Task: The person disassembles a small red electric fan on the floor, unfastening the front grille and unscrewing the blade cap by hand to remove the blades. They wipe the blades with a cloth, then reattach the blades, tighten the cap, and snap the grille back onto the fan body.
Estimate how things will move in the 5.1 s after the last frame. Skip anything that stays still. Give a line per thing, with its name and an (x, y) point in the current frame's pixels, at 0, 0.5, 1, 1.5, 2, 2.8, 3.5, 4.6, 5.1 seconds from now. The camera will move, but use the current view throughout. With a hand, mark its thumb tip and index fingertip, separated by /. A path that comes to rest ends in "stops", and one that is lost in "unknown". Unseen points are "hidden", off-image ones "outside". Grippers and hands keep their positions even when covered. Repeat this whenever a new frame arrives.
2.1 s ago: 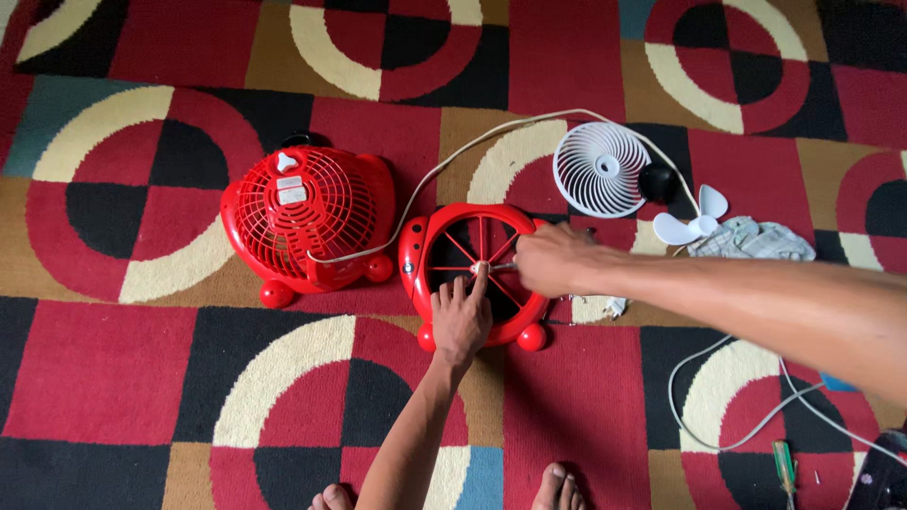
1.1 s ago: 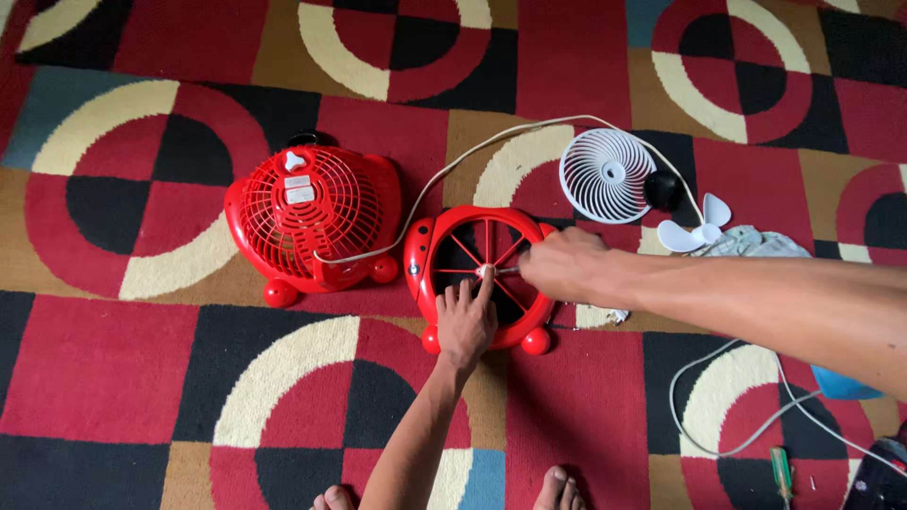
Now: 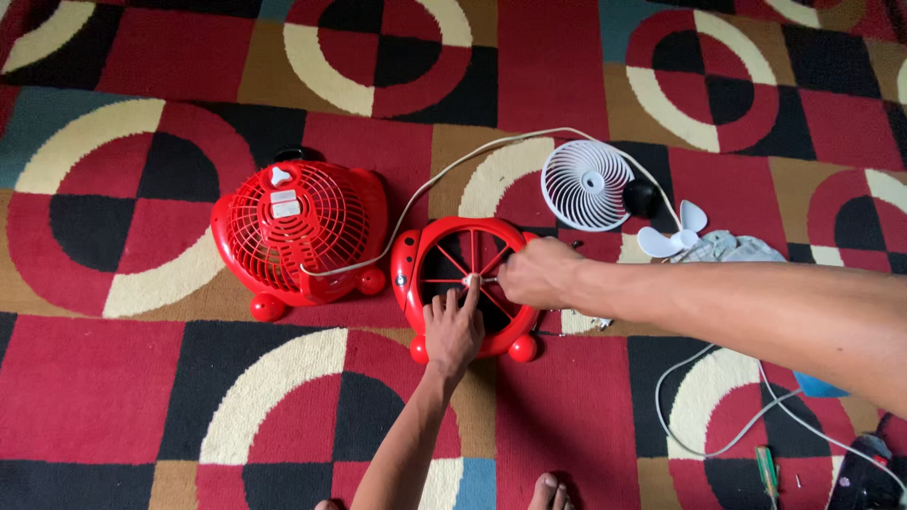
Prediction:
black-handled screwdriver: (495, 280) (494, 283) (496, 279) (486, 277) (496, 275) (531, 218) (587, 271) (556, 258) (556, 258)
right hand: (521, 284)/(524, 275) (520, 282)/(526, 272) (509, 277)/(521, 272) (505, 276)/(514, 276) (529, 283)/(534, 279) (553, 235)/(560, 231) (593, 301)/(599, 279) (522, 288)/(522, 283) (466, 279)/(467, 274)

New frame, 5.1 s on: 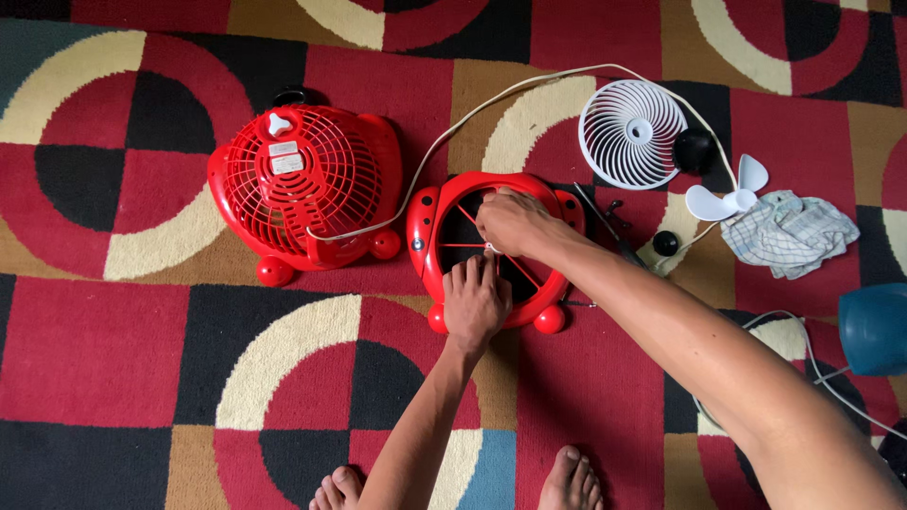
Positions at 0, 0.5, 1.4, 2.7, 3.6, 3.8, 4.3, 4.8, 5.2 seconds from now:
black-handled screwdriver: (612, 229) (612, 229) (612, 229) (652, 224) (541, 267) (538, 266) (528, 265) (508, 260) (504, 252)
right hand: (491, 245)/(492, 239) (489, 253)/(491, 232) (475, 223)/(471, 217) (656, 226)/(659, 211) (546, 261)/(548, 247) (542, 262)/(546, 247) (534, 257)/(550, 259) (515, 237)/(523, 219) (491, 206)/(517, 178)

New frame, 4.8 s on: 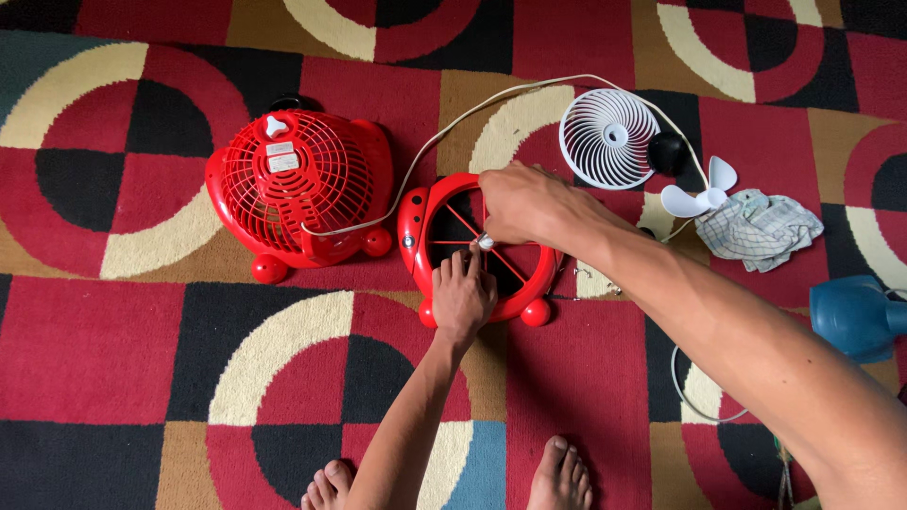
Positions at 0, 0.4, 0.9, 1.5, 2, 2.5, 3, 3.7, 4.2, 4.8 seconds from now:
left hand: (487, 276)/(472, 241) (485, 276)/(472, 241) (486, 276)/(473, 243) (479, 258)/(475, 228) (494, 237)/(500, 220) (492, 234)/(492, 223) (497, 235)/(497, 230) (499, 236)/(497, 228) (479, 279)/(459, 234) (470, 279)/(455, 236)
right hand: (498, 223)/(505, 207) (475, 195)/(499, 171) (500, 232)/(482, 188) (476, 230)/(500, 218) (496, 214)/(491, 184) (478, 214)/(504, 200) (482, 230)/(496, 181) (493, 226)/(510, 192) (495, 227)/(496, 215) (500, 232)/(506, 225)

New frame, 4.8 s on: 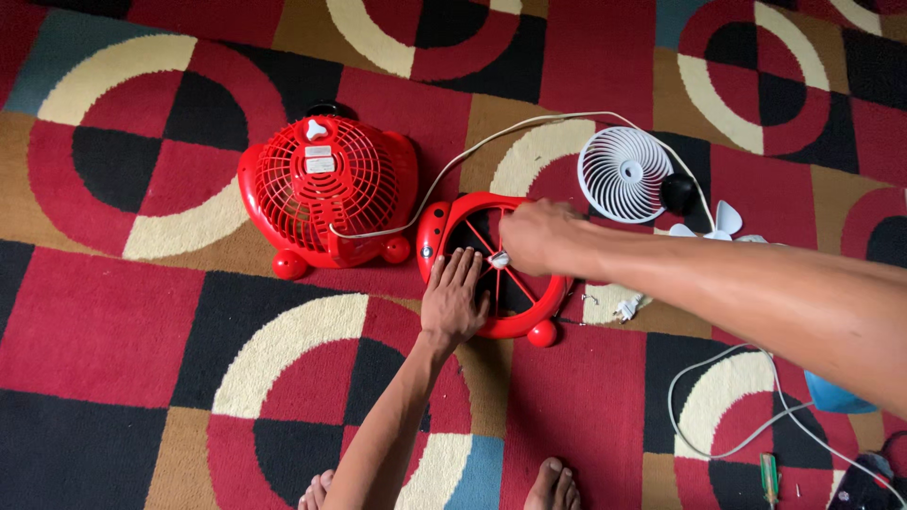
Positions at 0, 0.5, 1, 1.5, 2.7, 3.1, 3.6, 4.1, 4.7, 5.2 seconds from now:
black-handled screwdriver: (502, 254) (503, 255) (505, 257) (506, 259) (511, 255) hidden hidden hidden (621, 197) (609, 196)
right hand: (522, 252)/(528, 246) (517, 258)/(526, 251) (506, 266)/(512, 265) (526, 269)/(531, 267) (539, 253)/(535, 230) (532, 284)/(533, 282) (523, 269)/(528, 267) (530, 265)/(529, 258) (632, 214)/(634, 196) (630, 221)/(645, 194)

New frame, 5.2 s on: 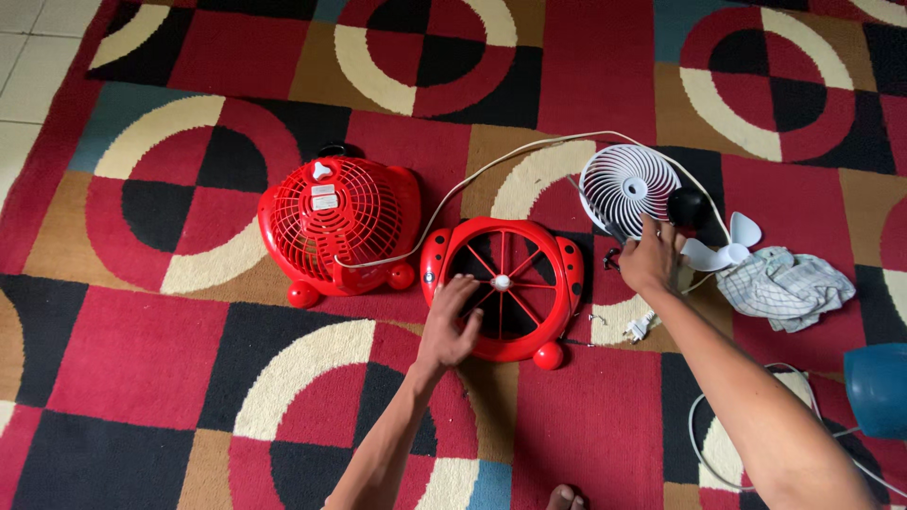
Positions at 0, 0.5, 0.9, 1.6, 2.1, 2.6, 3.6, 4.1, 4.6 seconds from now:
red spoked fan front frame: (500, 285) (501, 284) (513, 279) (541, 184) (542, 218) (545, 194) (528, 232) (505, 259) (506, 257)
black-handled screwdriver: (602, 215) (613, 249) stops
black ladybug head piece: (689, 208) (689, 208) (689, 208) (689, 208) (689, 208) (689, 204) (678, 188) (555, 211) (529, 206)
left hand: (478, 313)/(471, 280) (461, 291)/(418, 270) (469, 276)/(440, 256) (487, 158)/(484, 105) (497, 196)/(503, 153) (504, 182)/(499, 148) (504, 236)/(492, 204) (498, 266)/(494, 228) (504, 256)/(496, 216)
right hand: (629, 239)/(643, 211) (558, 276)/(582, 253) (564, 282)/(597, 248) (600, 198)/(639, 174) (591, 244)/(622, 199) (682, 205)/(712, 191) (689, 167)/(689, 145) (575, 208)/(554, 189) (554, 203)/(533, 179)

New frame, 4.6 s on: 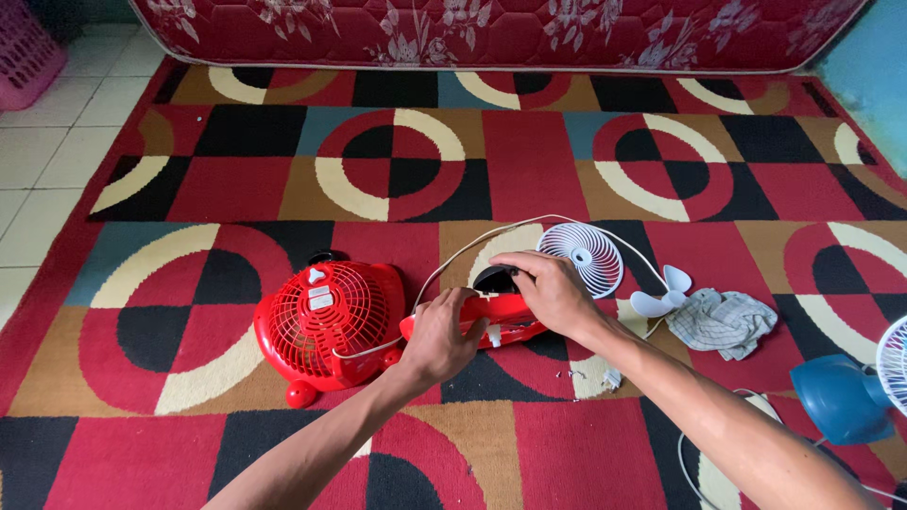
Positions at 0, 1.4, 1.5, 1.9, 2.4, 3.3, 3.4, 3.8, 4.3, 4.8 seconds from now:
black ladybug head piece: (497, 280) (497, 271) (497, 274) (496, 275) (495, 275) (538, 260) (533, 253) (509, 241) (510, 246) (500, 250)
left hand: (484, 322)/(473, 292) (488, 310)/(470, 276) (489, 310)/(470, 278) (489, 307)/(477, 269) (488, 303)/(477, 266) (486, 297)/(483, 278) (486, 296)/(482, 277) (485, 297)/(481, 278) (486, 297)/(480, 275) (485, 298)/(469, 260)
right hand: (515, 274)/(496, 259) (518, 267)/(495, 250) (518, 270)/(494, 253) (520, 270)/(493, 255) (520, 271)/(496, 256) (549, 236)/(529, 239) (562, 227)/(537, 237) (518, 252)/(502, 211) (521, 249)/(509, 207) (515, 252)/(485, 238)

